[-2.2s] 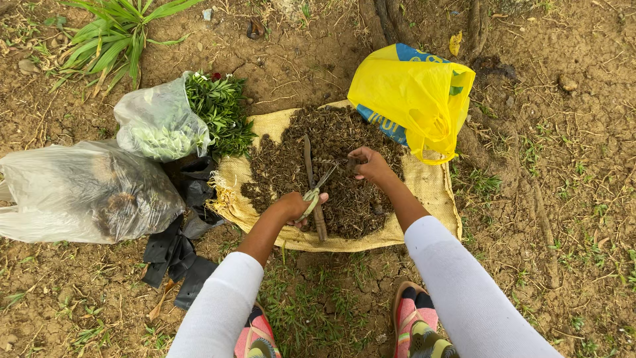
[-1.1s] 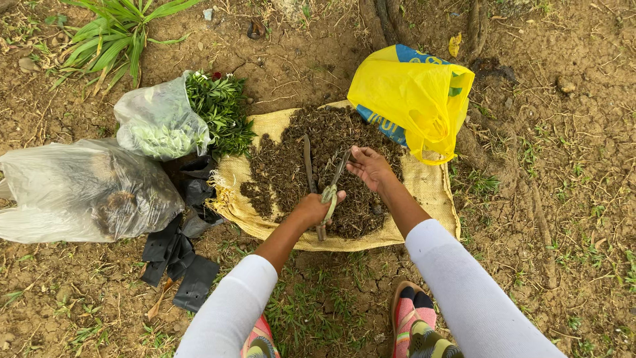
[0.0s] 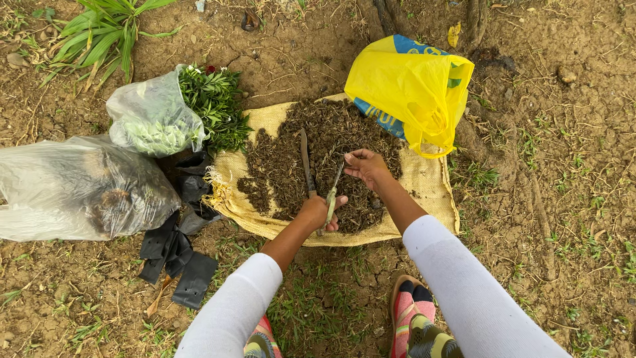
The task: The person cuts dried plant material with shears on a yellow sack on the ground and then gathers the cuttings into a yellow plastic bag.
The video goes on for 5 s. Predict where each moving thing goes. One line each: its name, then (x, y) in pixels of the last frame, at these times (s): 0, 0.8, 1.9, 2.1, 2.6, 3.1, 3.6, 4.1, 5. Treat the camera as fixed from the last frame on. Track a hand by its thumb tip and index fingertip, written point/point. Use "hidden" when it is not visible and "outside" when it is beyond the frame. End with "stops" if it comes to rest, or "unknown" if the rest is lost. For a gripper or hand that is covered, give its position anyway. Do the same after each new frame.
scissors with pale green handles: (333, 190) (334, 190) (338, 186) (337, 188) (337, 188) (337, 192) (320, 186) (349, 192) (352, 188)
thin dried plant stalk: (340, 156) (342, 154) (343, 153) (343, 152) (346, 152) (347, 158) (355, 161) (364, 164) (364, 150)
left hand: (348, 198)/(334, 219) (348, 197)/(336, 220) (349, 187)/(336, 217) (349, 193)/(335, 215) (351, 192)/(337, 219) (345, 196)/(336, 219) (333, 198)/(316, 217) (370, 208)/(335, 228) (370, 195)/(342, 223)
right hand: (348, 157)/(348, 157) (349, 158)/(350, 158) (349, 156)/(350, 155) (349, 158)/(351, 156) (353, 156)/(352, 153) (349, 163)/(348, 155) (356, 162)/(354, 160) (368, 156)/(363, 151) (370, 143)/(365, 138)

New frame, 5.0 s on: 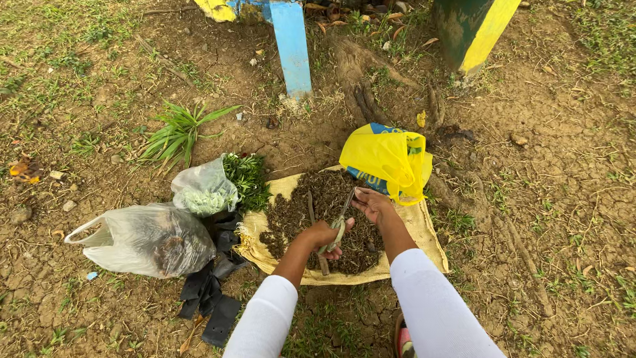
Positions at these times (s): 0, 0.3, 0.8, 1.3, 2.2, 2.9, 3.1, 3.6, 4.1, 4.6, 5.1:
left hand: (353, 220)/(337, 245) (353, 225)/(349, 248) (351, 212)/(339, 236) (351, 225)/(339, 245) (348, 225)/(340, 248) (351, 227)/(340, 248) (350, 228)/(340, 250) (346, 224)/(335, 250) (346, 226)/(334, 251) (348, 226)/(341, 251) (348, 229)/(339, 253)
right hand: (358, 190)/(355, 188) (350, 201)/(349, 199) (353, 190)/(351, 187) (356, 197)/(353, 197) (354, 199)/(353, 200) (354, 200)/(351, 196) (355, 202)/(354, 200) (350, 205)/(349, 203) (355, 201)/(355, 200) (351, 204)/(350, 204) (346, 205)/(344, 202)

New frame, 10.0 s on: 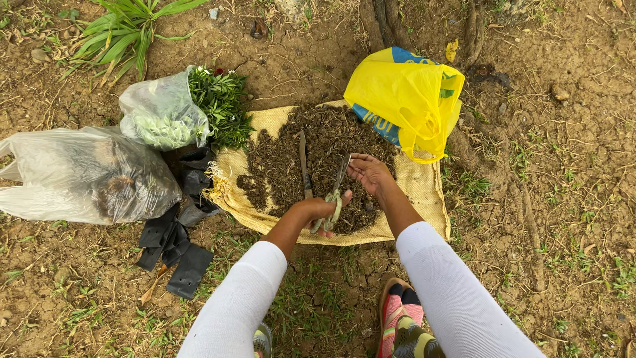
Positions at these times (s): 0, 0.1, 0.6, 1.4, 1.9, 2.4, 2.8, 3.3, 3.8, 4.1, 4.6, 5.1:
scissors with pale green handles: (336, 192) (336, 191) (338, 190) (329, 189) (328, 205) (313, 180) (322, 219) (322, 173) (327, 204) (327, 183) (316, 166) (320, 182)
left hand: (350, 193)/(334, 223) (350, 194)/(334, 220) (349, 191)/(333, 221) (345, 190)/(328, 217) (344, 212)/(318, 225) (332, 186)/(306, 204) (336, 230)/(305, 217) (336, 183)/(311, 181) (325, 217)/(312, 211) (336, 200)/(309, 198) (332, 174)/(306, 189) (335, 186)/(316, 203)
right hand: (352, 159)/(352, 155) (351, 162)/(350, 159) (352, 161)/(351, 159) (361, 168)/(360, 167) (347, 194)/(359, 180) (358, 151)/(359, 151) (371, 194)/(378, 174) (356, 164)/(361, 154) (367, 182)/(376, 160) (360, 166)/(369, 155) (367, 186)/(360, 178) (342, 178)/(343, 174)

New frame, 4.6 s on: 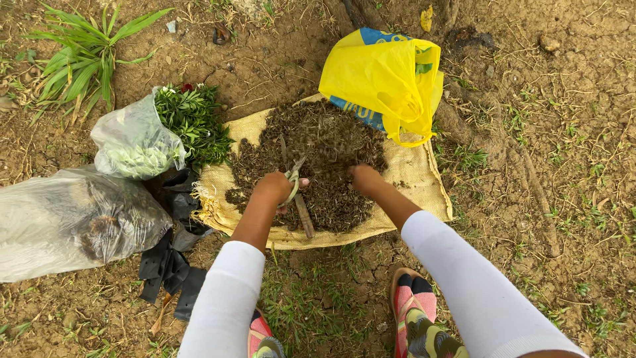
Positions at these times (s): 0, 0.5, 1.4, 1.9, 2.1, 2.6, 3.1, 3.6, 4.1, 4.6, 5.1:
scissors with pale green handles: (293, 173) (302, 188) (297, 182) (299, 180) (299, 178) (303, 183) (308, 183) (300, 184) (295, 188) (288, 193) (269, 199)
left hand: (311, 179)/(287, 199) (318, 190)/(302, 210) (308, 189)/(296, 218) (311, 185)/(298, 212) (309, 183)/(299, 213) (311, 185)/(303, 211) (317, 186)/(307, 210) (314, 192)/(298, 217) (308, 189)/(300, 218) (301, 193)/(291, 223) (284, 204)/(263, 222)
right hand: (356, 180)/(349, 173) (326, 179)/(328, 173) (321, 150)/(322, 144) (321, 152)/(320, 148) (322, 147)/(321, 143) (326, 147)/(327, 144) (325, 146)/(322, 144) (367, 173)/(375, 147) (327, 169)/(340, 145) (358, 192)/(365, 166) (327, 186)/(335, 177)

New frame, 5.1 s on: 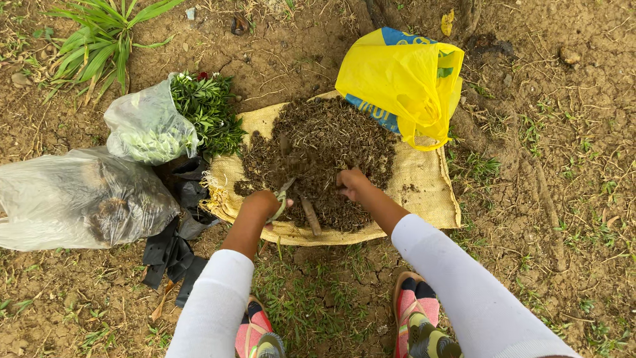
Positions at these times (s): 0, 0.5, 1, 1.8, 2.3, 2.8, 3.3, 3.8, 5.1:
scissors with pale green handles: (281, 193) (295, 219) (302, 210) (313, 197) (308, 165) (292, 163) (330, 180) (295, 179) (304, 171)
left hand: (296, 199)/(273, 216) (303, 224)/(283, 226) (298, 210)/(295, 203) (300, 201)/(300, 195) (300, 173)/(290, 172) (300, 179)/(295, 174) (318, 191)/(313, 189) (300, 186)/(298, 191) (290, 191)/(284, 184)
right hand: (338, 184)/(346, 175) (366, 214)/(376, 189) (337, 178)/(354, 165) (354, 184)/(361, 167) (353, 155)/(350, 129) (351, 167)/(326, 139) (378, 174)/(362, 154) (367, 183)/(374, 156) (364, 162)/(357, 135)

